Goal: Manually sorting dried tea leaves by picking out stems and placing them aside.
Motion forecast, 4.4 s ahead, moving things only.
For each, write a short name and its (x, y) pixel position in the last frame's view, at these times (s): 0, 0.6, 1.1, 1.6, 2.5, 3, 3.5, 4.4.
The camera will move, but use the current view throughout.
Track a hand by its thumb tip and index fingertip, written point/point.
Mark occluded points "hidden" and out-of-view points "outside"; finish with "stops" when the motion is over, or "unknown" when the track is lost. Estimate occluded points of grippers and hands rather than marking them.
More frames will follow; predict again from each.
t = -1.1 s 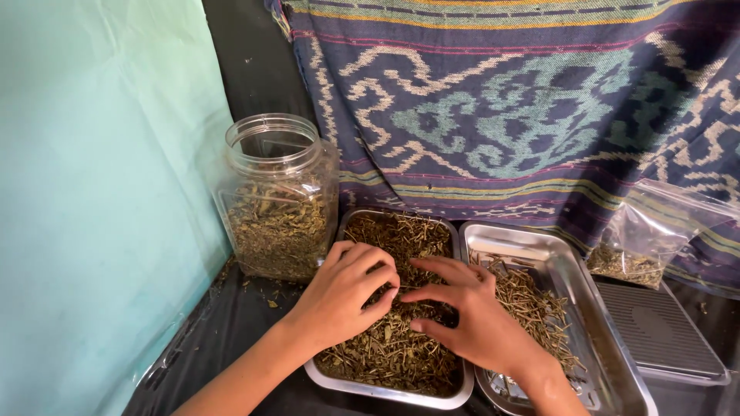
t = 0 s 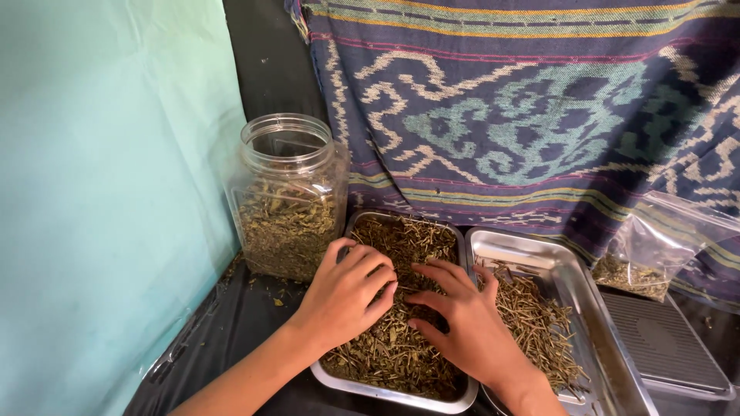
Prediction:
thin dried tea stem: (404, 289) (416, 305) (418, 296) (496, 282) hidden hidden hidden hidden
pale dried tea stem: hidden hidden hidden (410, 290) (459, 284) hidden hidden hidden
left hand: (395, 283)/(392, 283) (408, 304)/(412, 299) (411, 300)/(410, 296) (390, 281)/(386, 284) (395, 286)/(389, 291) (396, 289)/(390, 291) (397, 292)/(389, 296) (413, 310)/(405, 309)
right hand: (409, 327)/(406, 305) (418, 315)/(415, 309) (426, 307)/(422, 305) (503, 276)/(507, 271) (460, 292)/(460, 286) (441, 302)/(441, 295) (427, 316)/(426, 316) (427, 310)/(425, 309)

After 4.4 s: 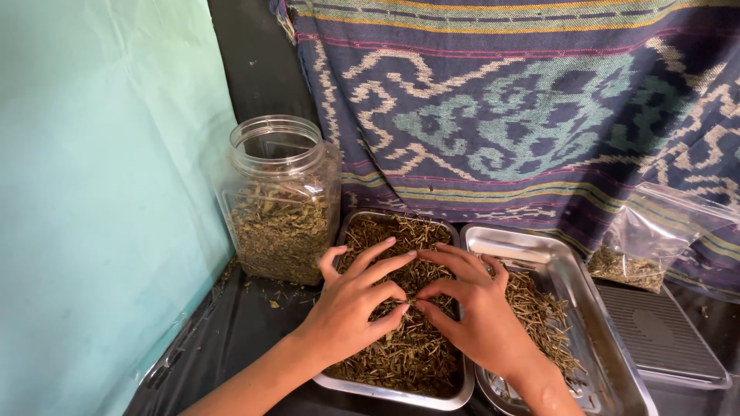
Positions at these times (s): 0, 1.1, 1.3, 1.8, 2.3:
short dried tea stem: (410, 302) (459, 277) (498, 267) hidden hidden
left hand: (406, 308)/(398, 307) (396, 282)/(392, 279) (392, 281)/(388, 278) (394, 286)/(391, 285) (392, 286)/(391, 285)
right hand: (420, 308)/(418, 307) (464, 287)/(459, 281) (502, 272)/(501, 269) (440, 305)/(435, 302) (426, 318)/(433, 320)

